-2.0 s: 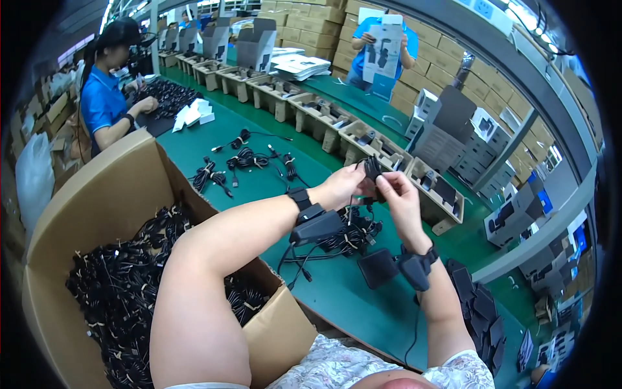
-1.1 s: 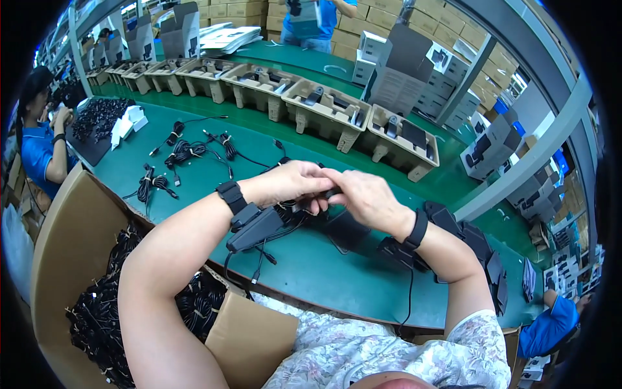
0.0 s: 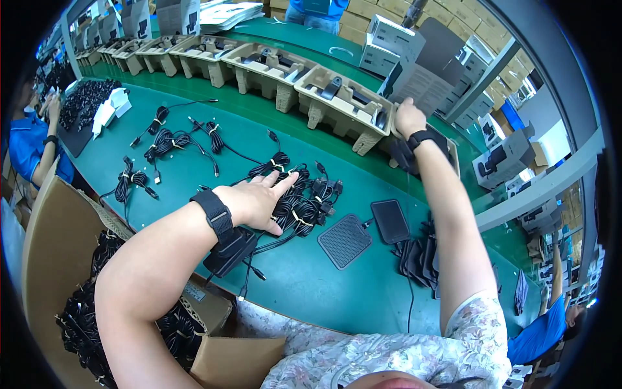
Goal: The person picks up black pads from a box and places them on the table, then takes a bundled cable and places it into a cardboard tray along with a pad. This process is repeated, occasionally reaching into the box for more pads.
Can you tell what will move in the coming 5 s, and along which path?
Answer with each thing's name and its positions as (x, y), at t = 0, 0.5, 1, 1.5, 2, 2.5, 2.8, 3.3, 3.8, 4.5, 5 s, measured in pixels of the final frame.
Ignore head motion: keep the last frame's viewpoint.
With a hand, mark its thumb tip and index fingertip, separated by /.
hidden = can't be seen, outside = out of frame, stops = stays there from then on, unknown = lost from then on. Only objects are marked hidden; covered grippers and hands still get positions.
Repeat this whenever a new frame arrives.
bundled black cable: (410, 118) (401, 126) (408, 137) (421, 162) stops
black rectangular pad: (345, 241) (345, 241) (345, 241) (343, 249) (405, 103) (390, 111) (394, 123) stops
bundled black cable: (274, 164) (274, 164) (274, 164) (274, 164) (274, 164) (274, 164) (274, 164) (275, 160) (324, 113) (296, 217) (352, 144)
right hand: (397, 107)/(405, 110) (402, 124)/(405, 124) (386, 158)/(386, 147) (357, 270)/(341, 234) (413, 109)/(417, 111) (398, 114)/(405, 113) (324, 148)/(320, 137) (280, 163)/(277, 152) (328, 113)/(324, 114) (292, 230)/(279, 187) (344, 168)/(348, 150)

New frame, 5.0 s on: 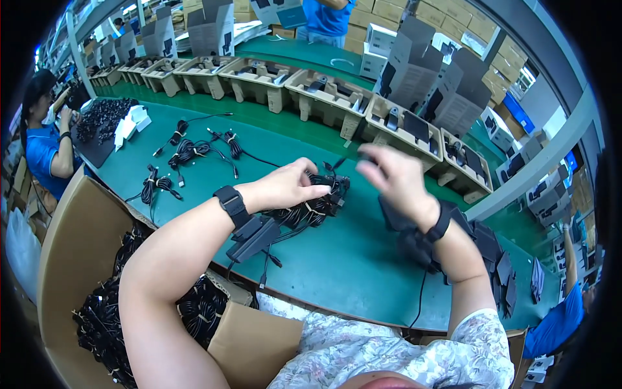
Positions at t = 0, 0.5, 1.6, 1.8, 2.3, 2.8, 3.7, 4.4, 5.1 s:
bundled black cable: (364, 149) (391, 111) (386, 111) (387, 121) (395, 124) (426, 144) stops
black rectangular pad: (395, 213) (395, 213) (395, 213) (395, 213) (395, 213) (385, 202) (372, 105) (373, 115) (373, 115)
bundled black cable: hidden hidden hidden hidden hidden hidden (303, 174) (310, 172) (315, 149)
left hand: (326, 192)/(314, 174) (294, 225)/(296, 176) unknown
right hand: (362, 168)/(365, 151) (388, 108)/(399, 105) (389, 118)/(389, 106) (393, 119)/(388, 106) (400, 121)/(399, 103) (387, 198)/(393, 179) (384, 104)/(393, 105) (329, 166)/(320, 156) (314, 160)/(317, 163)

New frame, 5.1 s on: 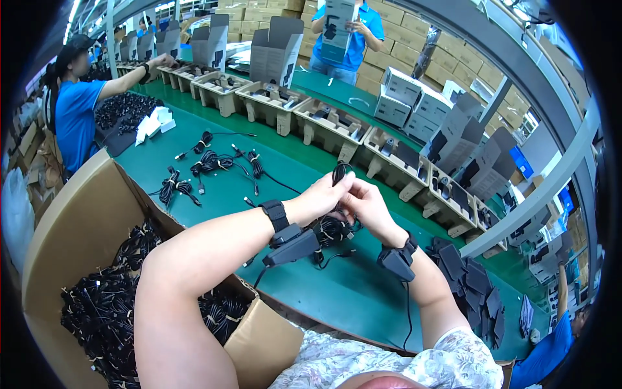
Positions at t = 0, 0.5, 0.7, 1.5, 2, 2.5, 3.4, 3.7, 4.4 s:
bundled black cable: (340, 181) (327, 230) (323, 232) (406, 134) (400, 144) (400, 147) (399, 152) (401, 152) (409, 157)
left hand: (350, 172)/(355, 185) (343, 212)/(342, 216) (343, 225)/(341, 229) (307, 250)/(322, 213) unknown
right hand: (338, 191)/(339, 195) (324, 222)/(317, 189) (337, 230)/(331, 199) (404, 129)/(407, 132) (399, 135)/(406, 137) (388, 136)/(397, 140) (398, 151)/(401, 150) (404, 155)/(410, 148) (441, 266)/(452, 234)

